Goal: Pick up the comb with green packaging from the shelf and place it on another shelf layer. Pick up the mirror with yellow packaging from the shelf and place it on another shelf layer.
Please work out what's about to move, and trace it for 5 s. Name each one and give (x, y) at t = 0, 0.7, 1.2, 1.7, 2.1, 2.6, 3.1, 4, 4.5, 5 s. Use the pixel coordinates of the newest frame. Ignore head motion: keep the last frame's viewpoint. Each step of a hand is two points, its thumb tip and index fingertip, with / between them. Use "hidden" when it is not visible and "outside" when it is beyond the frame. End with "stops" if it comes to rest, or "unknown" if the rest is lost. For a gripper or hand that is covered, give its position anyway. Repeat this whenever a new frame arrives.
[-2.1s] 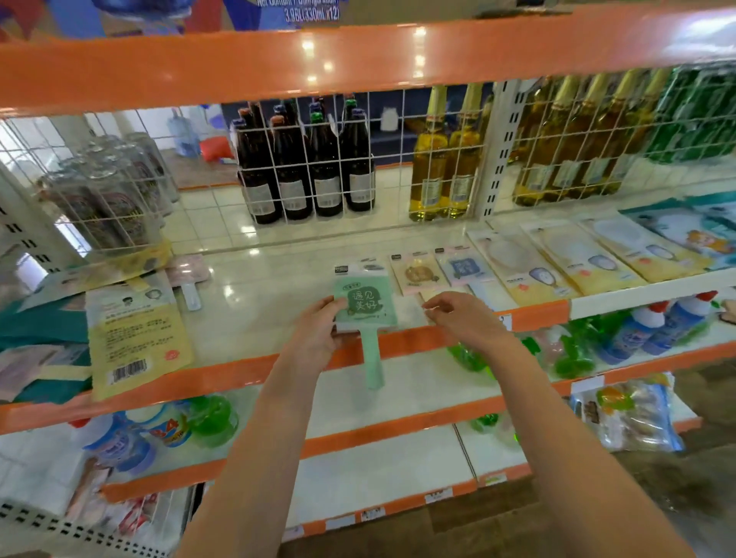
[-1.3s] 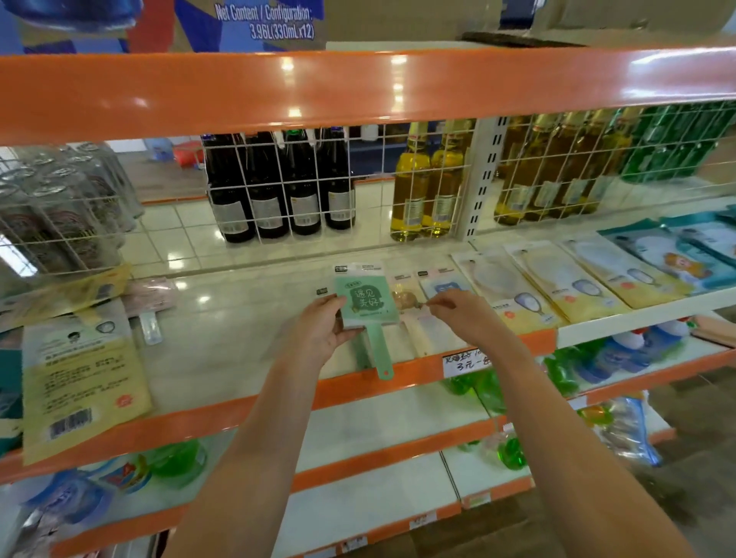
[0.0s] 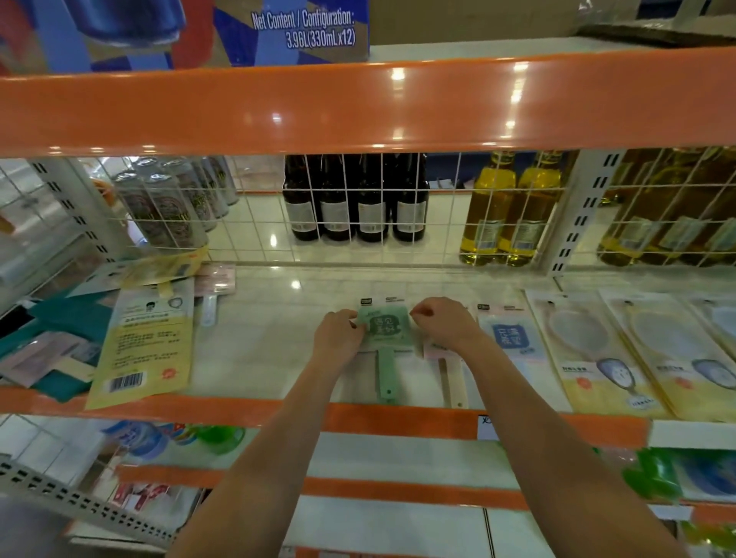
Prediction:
yellow packaged mirror: (144, 272) (144, 272) (144, 272) (144, 272) (144, 272) (144, 272) (144, 272) (144, 272) (144, 272) (127, 275)
left hand: (360, 320)/(358, 315) (358, 323)/(358, 325) (359, 326)/(358, 320) (358, 330)/(355, 324) (353, 327)/(348, 324) (284, 317)/(276, 309) (171, 359)/(161, 353) (85, 325)/(88, 319) (89, 322)/(94, 311) (90, 323)/(94, 310)
right hand: (417, 312)/(412, 314) (410, 326)/(413, 340) (411, 334)/(414, 345) (409, 333)/(412, 343) (408, 328)/(413, 335) (329, 306)/(334, 292) (221, 342)/(227, 326) (143, 281)/(145, 274) (144, 279)/(150, 275) (135, 275)/(144, 279)

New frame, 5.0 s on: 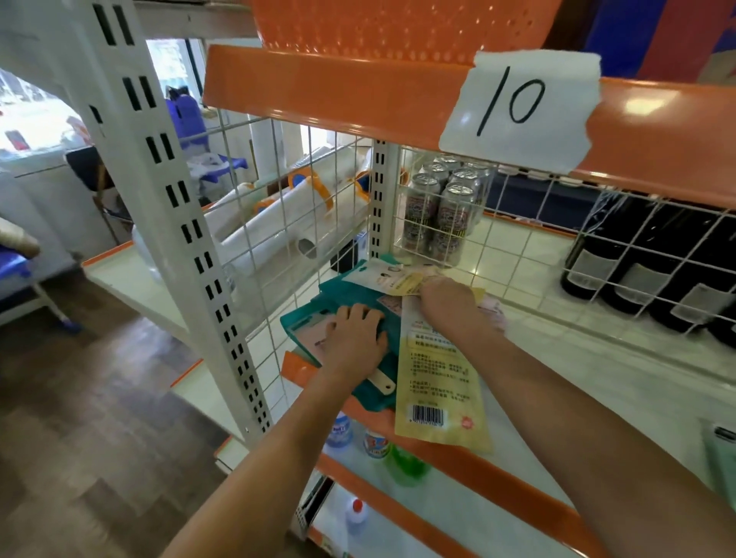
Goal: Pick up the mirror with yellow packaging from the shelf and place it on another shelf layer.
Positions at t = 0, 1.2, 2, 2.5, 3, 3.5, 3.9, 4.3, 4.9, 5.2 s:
yellow packaged mirror: (405, 280) (399, 329) (417, 336) (522, 387) (689, 547) outside outside outside outside outside
left hand: (385, 325)/(380, 309) (352, 348)/(354, 338) (354, 334)/(356, 334) (461, 353)/(456, 350) (629, 491)/(612, 471) outside outside outside outside outside
right hand: (430, 289)/(427, 292) (399, 313)/(416, 317) (412, 307)/(413, 303) (550, 366)/(542, 369) outside outside outside outside outside outside

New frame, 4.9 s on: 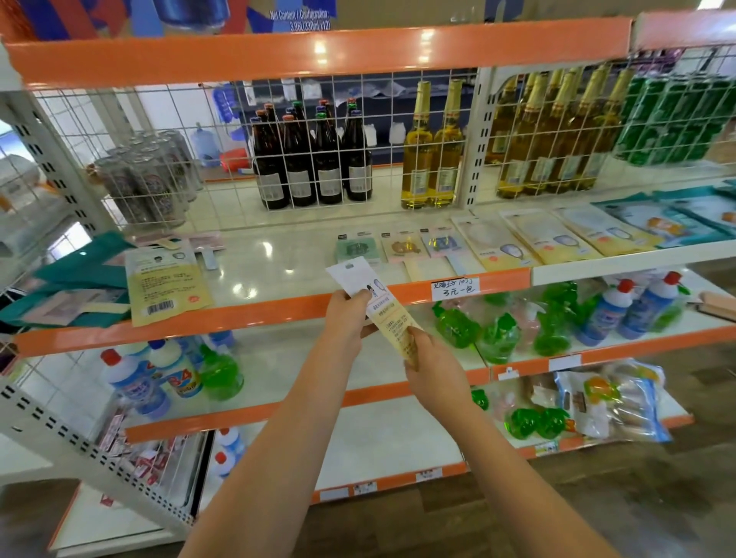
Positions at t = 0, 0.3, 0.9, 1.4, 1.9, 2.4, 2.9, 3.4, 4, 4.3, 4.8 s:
yellow packaged mirror: (382, 308) (386, 316) (401, 328) (445, 313) (529, 318) (585, 295) (561, 280) (513, 237) (484, 242) (489, 243) (489, 248)
left hand: (368, 297)/(369, 290) (374, 297)/(366, 300) (384, 320)/(386, 318) (427, 291)/(427, 293) (510, 289)/(513, 290) (572, 267)/(570, 266) (550, 261)/(546, 261) (500, 220)/(497, 229) (473, 223)/(465, 232) (479, 225)/(472, 234) (485, 237)/(459, 229)
right hand: (407, 356)/(412, 321) (433, 355)/(412, 326) (421, 358)/(414, 351) (507, 333)/(503, 343) (602, 351)/(606, 344) (661, 304)/(664, 300) (633, 269)/(633, 265) (578, 214)/(575, 212) (537, 207)/(531, 206) (537, 204)/(530, 206) (531, 217)/(524, 216)

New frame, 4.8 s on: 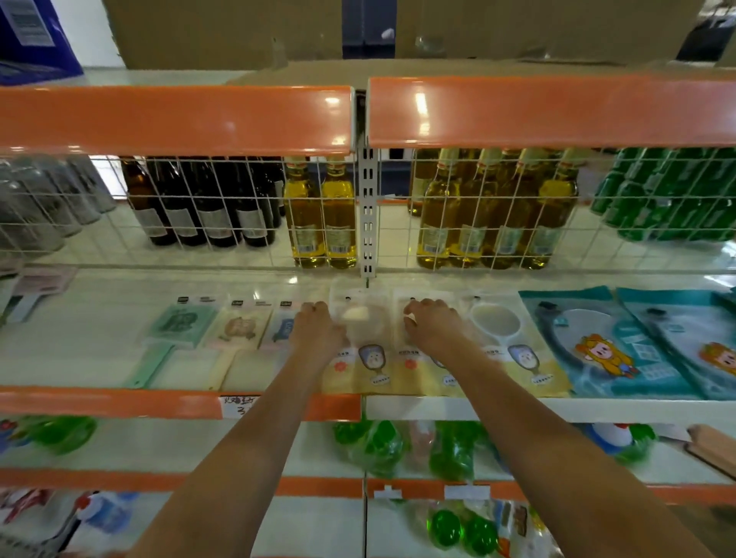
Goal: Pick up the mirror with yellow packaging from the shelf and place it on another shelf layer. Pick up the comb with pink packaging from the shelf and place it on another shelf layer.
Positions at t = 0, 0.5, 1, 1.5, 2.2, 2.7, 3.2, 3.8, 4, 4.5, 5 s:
pink packaged comb with blue label: (39, 286) (39, 286) (39, 286) (39, 286) (39, 286) (39, 286) (29, 280) (68, 289) (80, 287) (103, 312) (103, 393)
left hand: (346, 329)/(323, 311) (255, 332)/(245, 324) (57, 369)/(42, 354) outside outside outside outside outside/(8, 313) (6, 327)/(20, 315) (28, 355)/(47, 338) (26, 459)/(56, 432)
right hand: (407, 314)/(409, 307) (297, 319)/(297, 304) (98, 352)/(109, 331) outside/(13, 357) (13, 320)/(33, 314) (18, 296)/(49, 288) (27, 305)/(18, 305) (65, 308)/(53, 311) (71, 307)/(65, 310) (87, 343)/(99, 341) (75, 443)/(91, 431)

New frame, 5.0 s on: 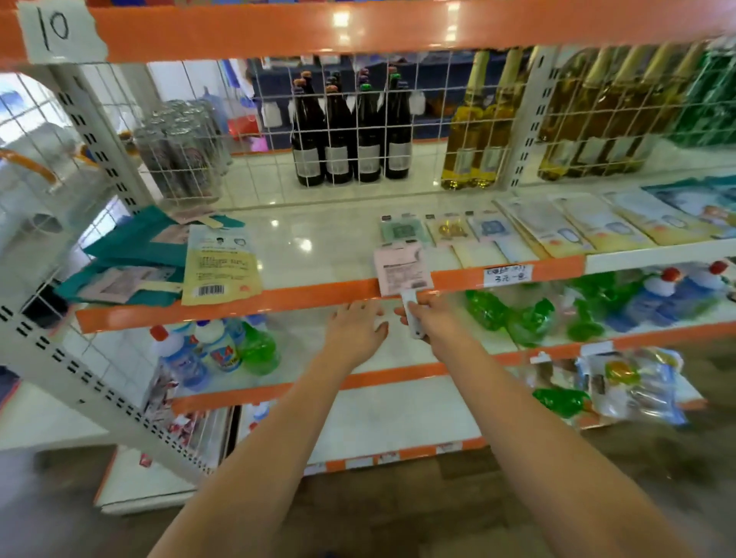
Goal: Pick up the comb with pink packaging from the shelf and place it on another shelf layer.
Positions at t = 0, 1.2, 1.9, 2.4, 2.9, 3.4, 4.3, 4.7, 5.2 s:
pink packaged comb with blue label: (404, 275) (401, 410) (396, 445) (377, 445) (378, 444) (380, 456) (420, 446) (475, 422) (547, 369)
left hand: (384, 319)/(378, 307) (378, 442)/(380, 425) (366, 437)/(377, 433) (358, 437)/(364, 427) (347, 424)/(369, 423) (362, 441)/(373, 439) (369, 425)/(381, 430) (420, 416)/(419, 413) (486, 376)/(479, 365)
right hand: (410, 306)/(406, 301) (403, 460)/(402, 457) (396, 501)/(393, 496) (385, 509)/(396, 493) (368, 512)/(382, 487) (363, 538)/(356, 516) (436, 464)/(431, 457) (494, 436)/(490, 433) (565, 384)/(562, 378)

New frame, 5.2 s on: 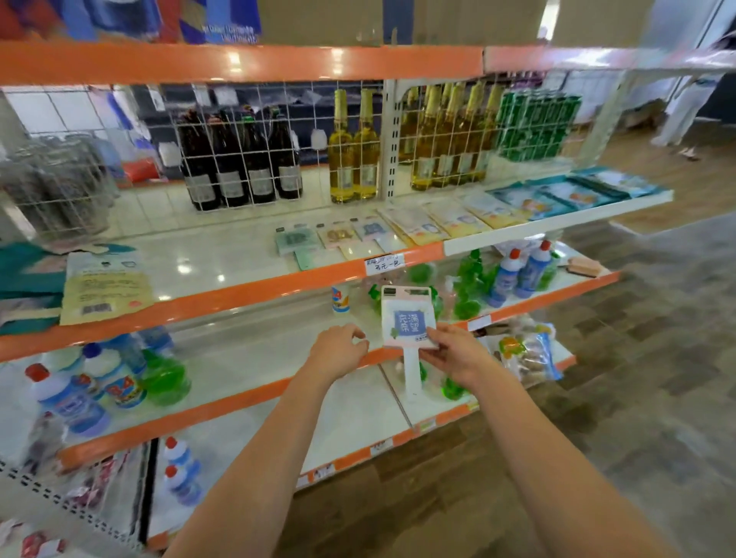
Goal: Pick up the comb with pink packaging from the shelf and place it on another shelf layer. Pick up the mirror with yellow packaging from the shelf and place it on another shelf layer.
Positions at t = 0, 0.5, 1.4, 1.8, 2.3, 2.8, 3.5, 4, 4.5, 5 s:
pink packaged comb with blue label: (409, 326) (406, 303) (367, 239) (341, 235) (334, 239) stops
left hand: (364, 340)/(361, 335) (362, 303)/(359, 304) (330, 237)/(329, 240) (306, 230)/(305, 231) (308, 229)/(305, 232) (312, 228)/(309, 229) (314, 230)/(312, 230) (299, 230)/(293, 231) (248, 251)/(231, 245) (142, 279)/(120, 275)
right hand: (422, 333)/(419, 329) (421, 305)/(416, 300) (379, 238)/(374, 232) (354, 227)/(352, 225) (351, 231)/(346, 232) (353, 231)/(354, 234) (354, 229)/(356, 231) (336, 221)/(332, 220) (272, 231)/(264, 230) (179, 256)/(172, 254)

